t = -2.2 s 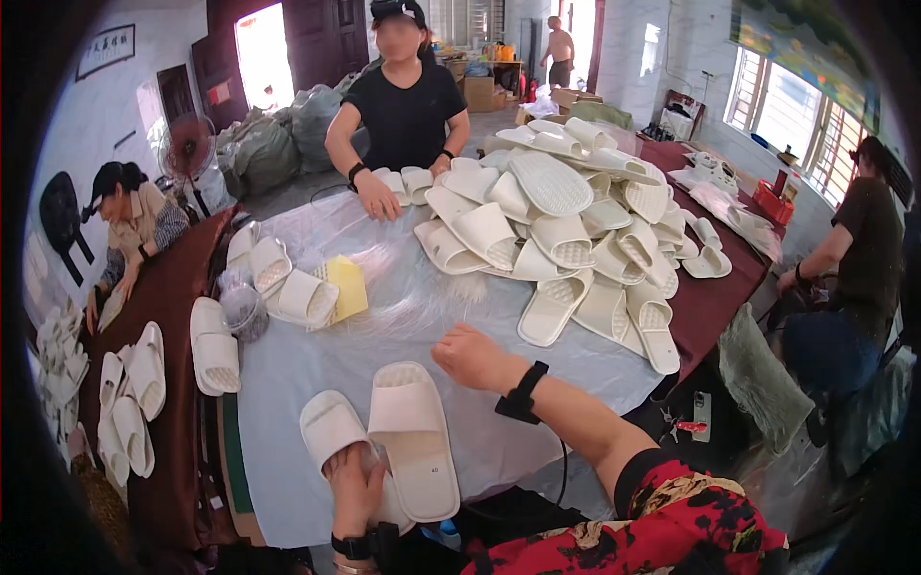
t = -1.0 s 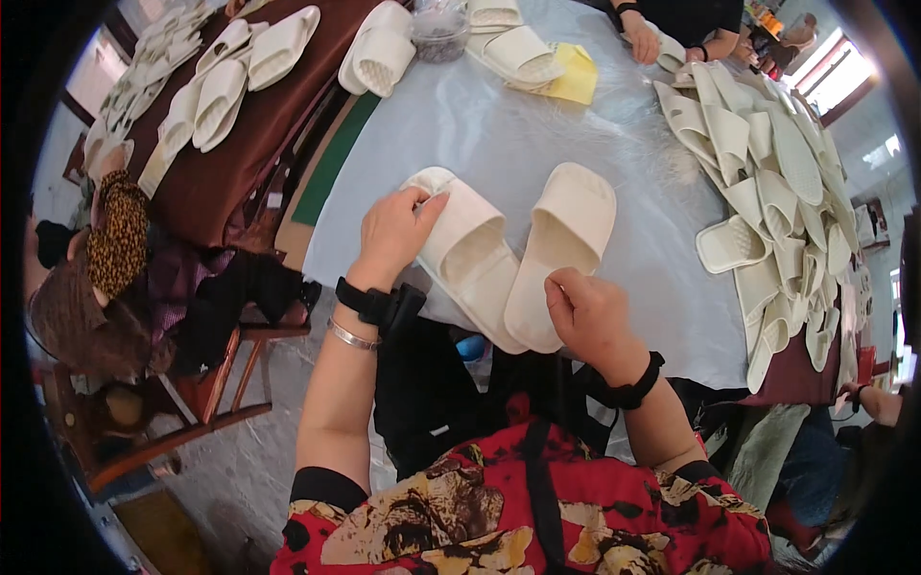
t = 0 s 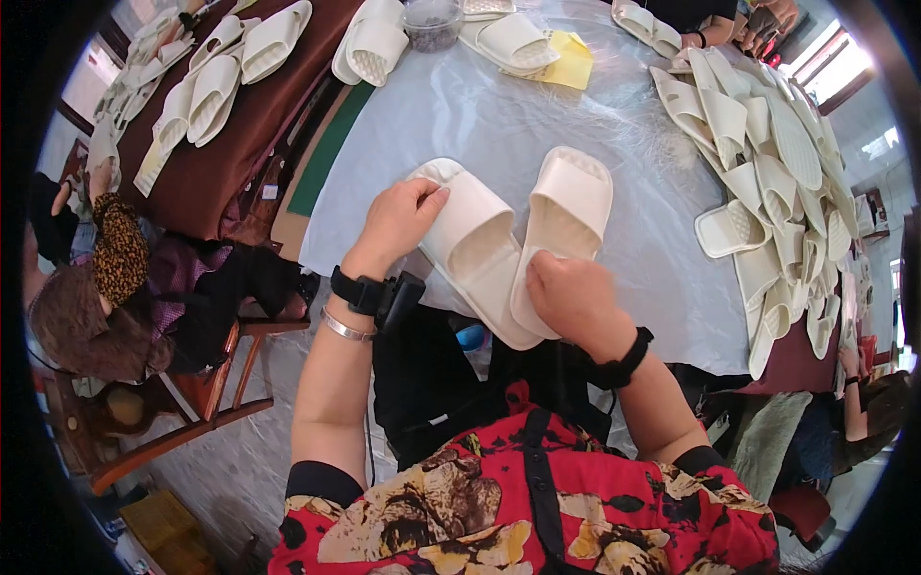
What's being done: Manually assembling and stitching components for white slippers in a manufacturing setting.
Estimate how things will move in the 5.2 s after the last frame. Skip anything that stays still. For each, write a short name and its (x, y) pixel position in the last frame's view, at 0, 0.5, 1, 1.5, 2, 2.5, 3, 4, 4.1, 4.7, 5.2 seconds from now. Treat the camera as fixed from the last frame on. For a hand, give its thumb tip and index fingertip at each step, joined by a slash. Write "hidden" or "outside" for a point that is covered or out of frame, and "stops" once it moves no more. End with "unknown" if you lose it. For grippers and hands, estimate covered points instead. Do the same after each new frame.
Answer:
white slide slipper: (475, 252) (468, 246) (470, 240) (467, 233) (469, 309) stops
white slide slipper: (563, 237) (557, 234) (561, 235) (559, 231) (557, 237) (557, 237) (555, 259) (574, 266) (579, 264) (572, 270) (577, 255)
left hand: (444, 192)/(438, 193) (399, 197)/(400, 187) (411, 208)/(412, 190) (403, 189)/(403, 181) (401, 122)/(409, 127) (577, 186)/(565, 178) (562, 194)/(550, 189) (557, 214)/(550, 215) (562, 217)/(556, 221) (566, 226)/(561, 229) (543, 217)/(535, 224)
right hand: (533, 271)/(546, 278) (527, 248)/(538, 254) (502, 258)/(505, 259) (502, 250)/(500, 246) (555, 261)/(565, 264) (508, 316)/(529, 316) (572, 270)/(578, 271) (534, 288)/(539, 248) (538, 285)/(542, 241) (532, 295)/(536, 248) (561, 297)/(550, 259)

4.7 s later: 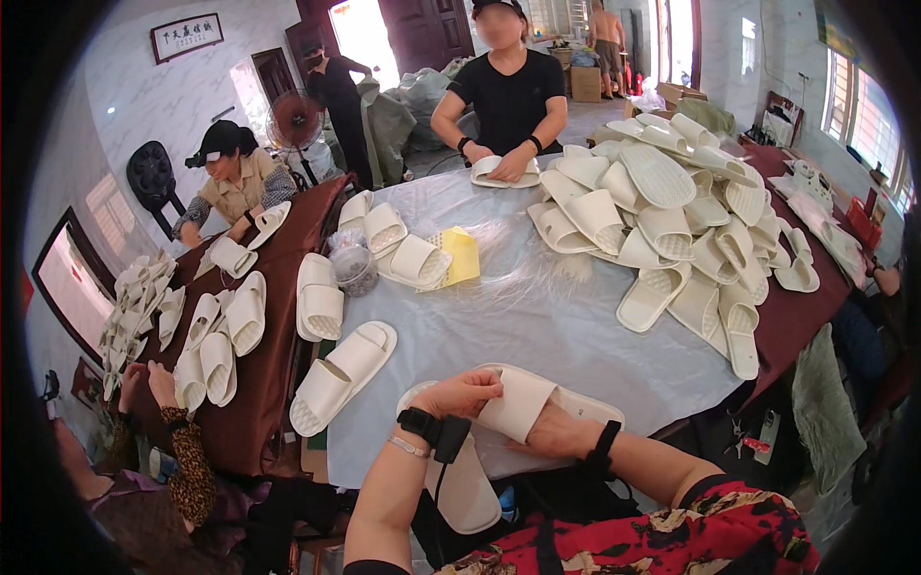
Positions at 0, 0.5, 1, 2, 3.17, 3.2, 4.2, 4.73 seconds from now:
white slide slipper: (540, 410) (537, 397) (542, 382) (546, 385) (548, 383) (549, 383) (540, 377) (561, 388)
left hand: (503, 387)/(502, 390) (488, 387)/(488, 394) (494, 367)/(496, 370) (506, 365)/(505, 369) (520, 379)/(524, 370) (520, 379)/(524, 369) (529, 367)/(533, 352) (534, 382)/(536, 370)
right hand: (509, 446)/(495, 411) (533, 435)/(509, 414) (545, 415)/(531, 405) (573, 397)/(562, 384) (562, 405)/(554, 394) (560, 404)/(552, 393) (520, 408)/(498, 400) (560, 413)/(537, 405)

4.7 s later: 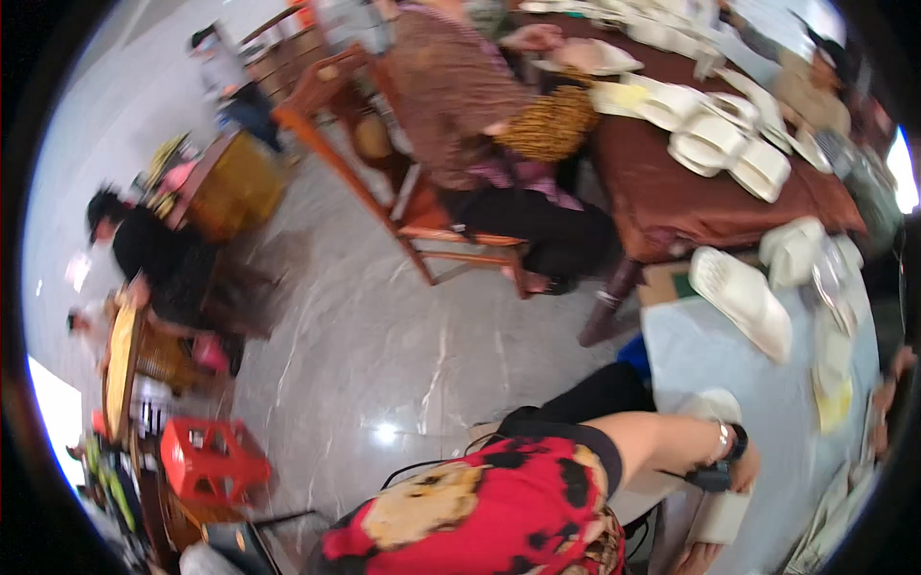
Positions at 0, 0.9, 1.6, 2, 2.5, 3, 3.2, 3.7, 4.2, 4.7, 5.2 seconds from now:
white slide slipper: (715, 523) (702, 527) (709, 525) (708, 528) (725, 511) (728, 500) stops
thin clear plastic tie: hidden hidden hidden hidden (764, 469) (756, 448) (758, 450) (752, 447) stops
left hand: (729, 498)/(735, 496) (725, 484)/(726, 489) (720, 490)/(723, 498) (731, 489)/(729, 490) (760, 464)/(757, 460) (757, 456)/(755, 455) (754, 453)/(757, 447) (751, 441)/(754, 443) stops
right hand: (693, 525)/(707, 504) (691, 544)/(703, 539) (701, 525)/(720, 498) (700, 526)/(718, 503) (722, 542)/(733, 533) (751, 461)/(758, 455) (753, 460)/(757, 456) (754, 457)/(754, 455) (749, 460)/(751, 458) stops

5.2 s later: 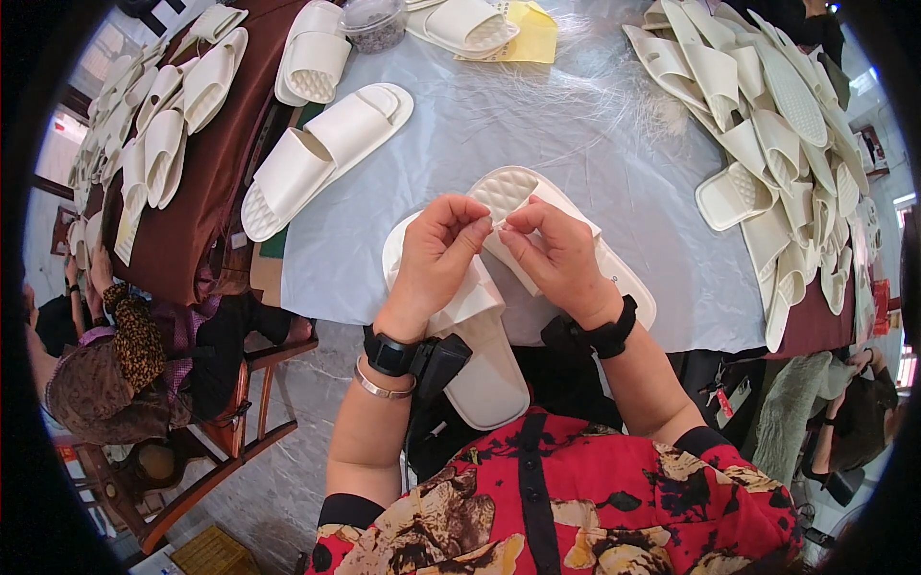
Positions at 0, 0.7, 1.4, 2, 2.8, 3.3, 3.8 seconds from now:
left hand: (485, 225)/(486, 216) (490, 226)/(491, 219) (497, 228)/(497, 219) (489, 219)/(486, 214) (494, 213)/(492, 205) stops
right hand: (506, 236)/(511, 226) (512, 230)/(512, 228) (504, 232)/(509, 232) (505, 228)/(504, 221) (510, 218)/(510, 218) stops

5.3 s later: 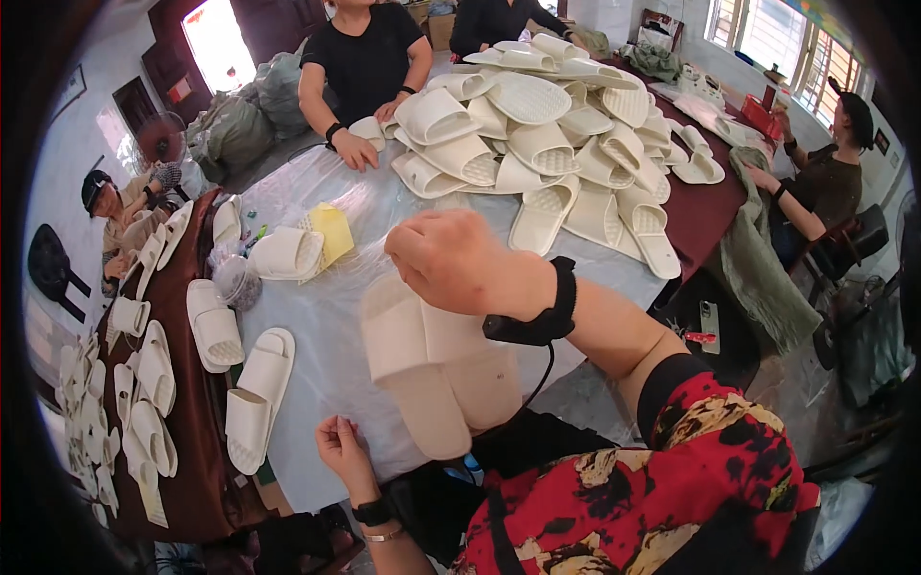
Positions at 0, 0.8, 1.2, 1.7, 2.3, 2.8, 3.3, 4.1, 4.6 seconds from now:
white slide slipper: (414, 367) (522, 45) (553, 97) (535, 133) (551, 134) (531, 101) (509, 38) (505, 87) (507, 93)
white slide slipper: (482, 359) (558, 38) (503, 88) (503, 88) (503, 88) (526, 65) (517, 67) (501, 71) (501, 71)
left hand: (339, 421)/(338, 420) (343, 426)/(342, 427) (346, 426)/(344, 425) (348, 425)/(347, 425) (353, 429)/(352, 429) (352, 432)/(353, 431) (356, 430)/(352, 431) (360, 432)/(359, 433) (359, 417)/(356, 416)
right hand: (404, 265)/(409, 257) outside (565, 110)/(568, 86) (544, 145)/(540, 95) (565, 145)/(559, 109) (557, 109)/(558, 92) (516, 51)/(518, 46) (521, 117)/(519, 109) (452, 296)/(453, 285)

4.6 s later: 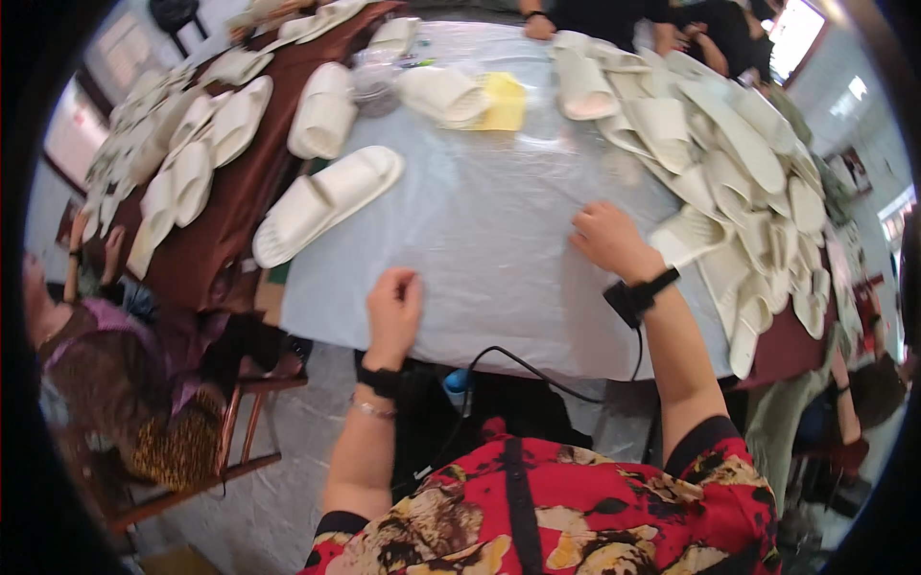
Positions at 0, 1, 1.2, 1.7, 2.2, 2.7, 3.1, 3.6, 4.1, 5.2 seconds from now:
white slide slipper: (312, 213) (317, 214) (324, 218) (487, 261) (471, 279) (569, 275) (569, 275) (511, 297) (522, 291) (522, 291)
white slide slipper: (347, 187) (347, 192) (351, 188) (536, 245) (721, 249) (559, 317) (441, 293) (426, 307) (443, 313) (443, 313)
left hand: (415, 280)/(412, 277) (283, 229)/(273, 228) (281, 251)/(276, 244) (410, 288)/(403, 274) (382, 273)/(372, 258) (483, 277)/(485, 236) (407, 276)/(404, 254) (433, 281)/(415, 230) (482, 305)/(481, 243) (510, 287)/(516, 247)
right hand: (576, 239)/(584, 231) (553, 276)/(563, 257) (528, 279)/(543, 244) (593, 272)/(584, 248) (778, 270)/(761, 255) (595, 262)/(592, 261) (566, 257)/(579, 245) (532, 297)/(535, 264) (582, 264)/(571, 237) (586, 238)/(594, 244)

